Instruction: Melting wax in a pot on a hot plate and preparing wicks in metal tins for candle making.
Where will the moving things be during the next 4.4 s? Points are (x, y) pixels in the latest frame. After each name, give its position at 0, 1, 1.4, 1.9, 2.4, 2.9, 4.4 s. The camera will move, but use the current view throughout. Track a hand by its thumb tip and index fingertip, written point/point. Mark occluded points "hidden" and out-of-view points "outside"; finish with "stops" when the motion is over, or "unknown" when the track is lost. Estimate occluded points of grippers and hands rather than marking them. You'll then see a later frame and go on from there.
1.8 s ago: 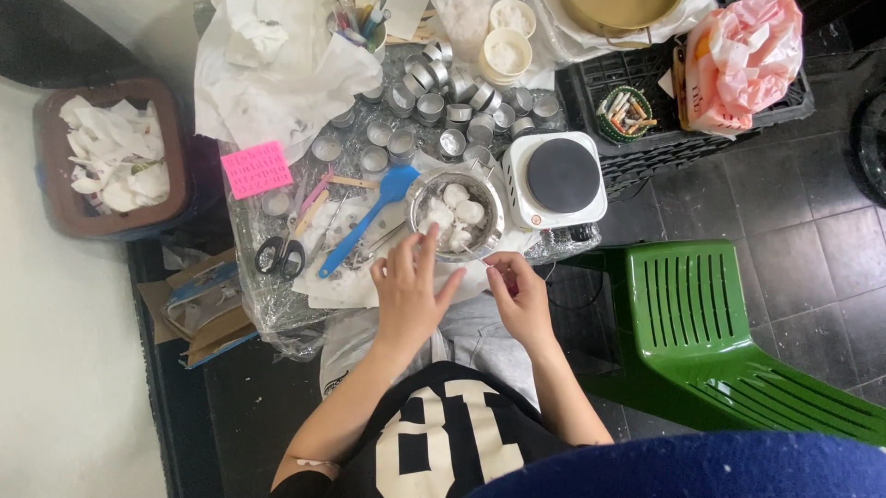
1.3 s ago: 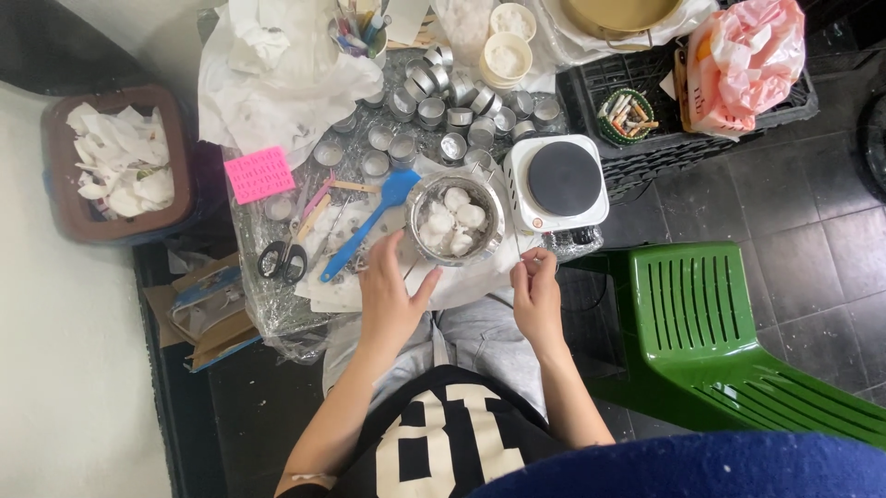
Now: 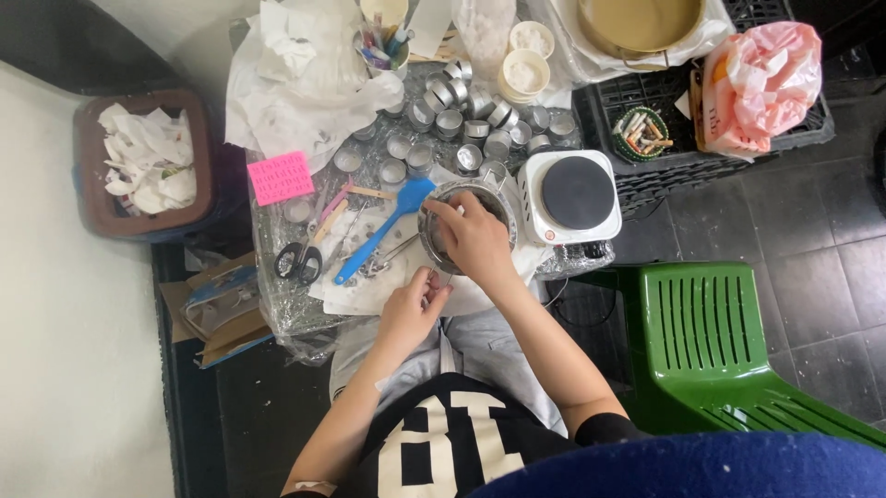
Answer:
steel melting pot with wire handle: (465, 225) (466, 225) (465, 225) (469, 222) (552, 184) (608, 183) (609, 175)
left hand: (449, 290)/(435, 286) (450, 287)/(433, 289) (450, 288)/(433, 288) (452, 285)/(438, 287) (518, 256)/(509, 247) (574, 260)/(566, 221) (436, 272)/(434, 251)
right hand: (441, 221)/(429, 205) (458, 230)/(467, 228) (475, 233)/(474, 227) (552, 231)/(546, 197) (628, 267)/(616, 222) (659, 261)/(667, 226) (481, 257)/(484, 230)

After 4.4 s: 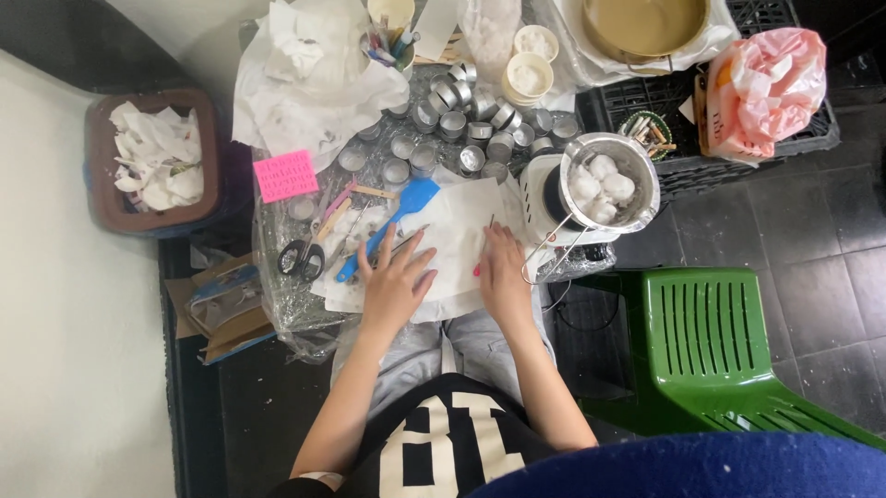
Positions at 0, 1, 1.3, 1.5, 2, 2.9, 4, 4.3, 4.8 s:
left hand: (435, 274)/(433, 254) (453, 277)/(452, 258) (445, 285)/(449, 264) (437, 286)/(442, 268) (424, 272)/(424, 259) (429, 274)/(422, 253) (435, 279)/(434, 275) (458, 250)/(453, 241) (584, 179)/(585, 176)
right hand: (480, 260)/(483, 233) (491, 282)/(497, 252) (491, 282)/(477, 247) (481, 277)/(465, 257) (478, 264)/(473, 256) (479, 259)/(481, 254) (480, 265)/(484, 258) (530, 299)/(529, 303) (628, 191)/(633, 186)

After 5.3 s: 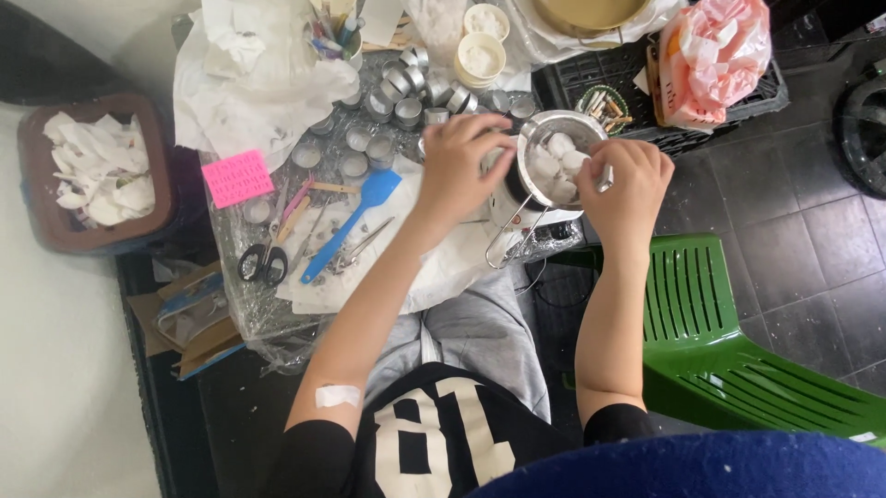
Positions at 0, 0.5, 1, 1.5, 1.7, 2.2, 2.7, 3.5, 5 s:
blue silicone spatula: (354, 221) (354, 221) (354, 221) (354, 221) (354, 221) (340, 216) (302, 221) (530, 183) (653, 167)
left hand: (512, 154)/(508, 151) (421, 287)/(419, 280) (428, 272)/(425, 246) (424, 273)/(420, 242) (392, 258)/(394, 243) (338, 233)/(328, 223) (291, 261)/(286, 250) (492, 231)/(502, 217) (501, 254)/(504, 203)
right hand: (585, 164)/(598, 176) (575, 157)/(582, 161) (558, 164)/(566, 164) (587, 164)/(581, 136) (577, 169)/(579, 145) (573, 187)/(572, 175) (581, 190)/(588, 188) (566, 225)/(578, 217) (688, 174)/(691, 171)

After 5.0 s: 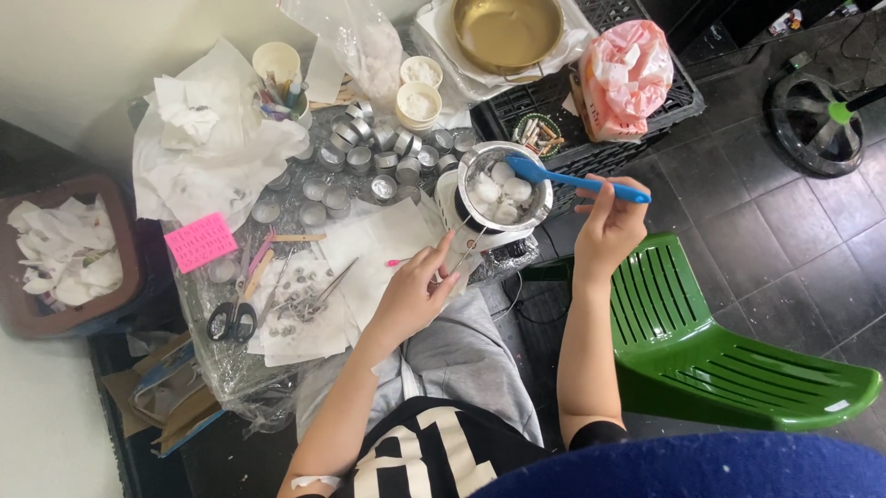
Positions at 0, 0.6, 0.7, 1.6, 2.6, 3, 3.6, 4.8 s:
blue silicone spatula: (576, 181) (555, 136) (556, 133) (561, 125) (557, 153) (541, 132) (531, 133) (547, 165)
left hand: (457, 279)/(453, 231) (453, 273)/(449, 227) (452, 272)/(449, 226) (471, 247)/(451, 224) stops
right hand: (609, 183)/(612, 180) (574, 117)/(574, 115) (570, 114)/(570, 112) (593, 95)/(595, 89) (575, 143)/(586, 136) (559, 113)/(566, 104) (541, 115)/(549, 110) (562, 157)/(569, 151)

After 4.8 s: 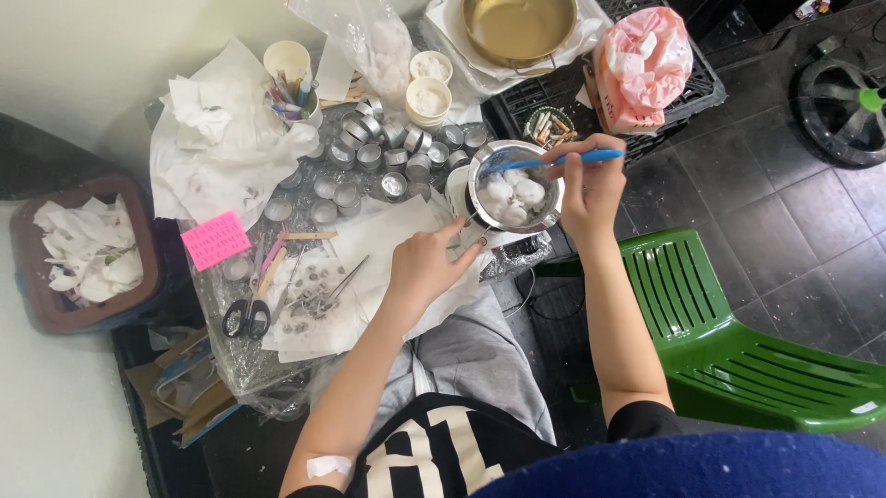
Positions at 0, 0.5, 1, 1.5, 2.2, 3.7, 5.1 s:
blue silicone spatula: (555, 160) (595, 165) (639, 182) (631, 184) (575, 170) (563, 156) (529, 139)
left hand: (481, 247)/(465, 221) (483, 248)/(452, 214) (529, 270)/(534, 259) (528, 274)/(538, 245) (478, 250)/(462, 219) stops
right hand: (571, 153)/(578, 147) (622, 162)/(634, 155) (691, 184)/(696, 179) (681, 185)/(683, 182) (597, 164)/(614, 155) (587, 147)/(599, 141) (547, 108)/(544, 110)

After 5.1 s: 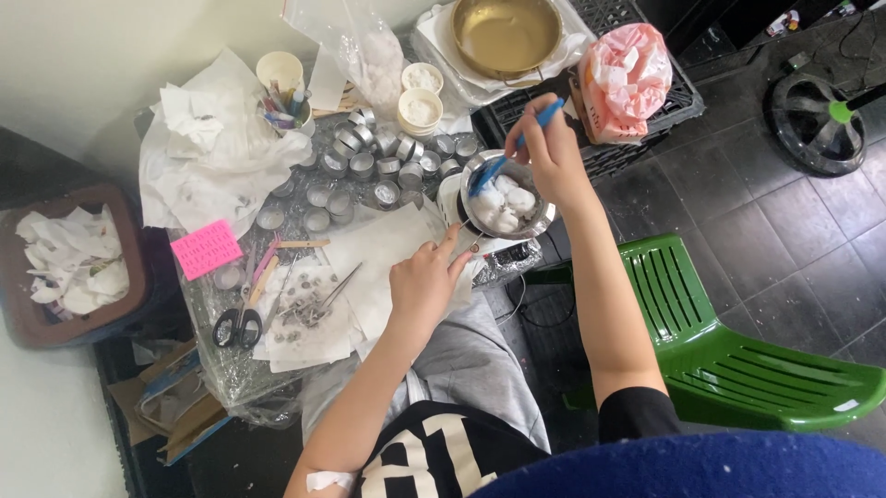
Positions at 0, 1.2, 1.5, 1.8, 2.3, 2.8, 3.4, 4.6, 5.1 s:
blue silicone spatula: (515, 147) (501, 147) (484, 138) (489, 138) (487, 196) (572, 186) (521, 191) (544, 168) (555, 165)
right hand: (531, 117)/(529, 119) (511, 118)/(506, 122) (484, 104)/(481, 106) (490, 102)/(484, 105) (475, 192)/(480, 194) (621, 164)/(599, 174) (526, 156)/(531, 192) (533, 124)/(536, 149) (562, 116)/(552, 155)

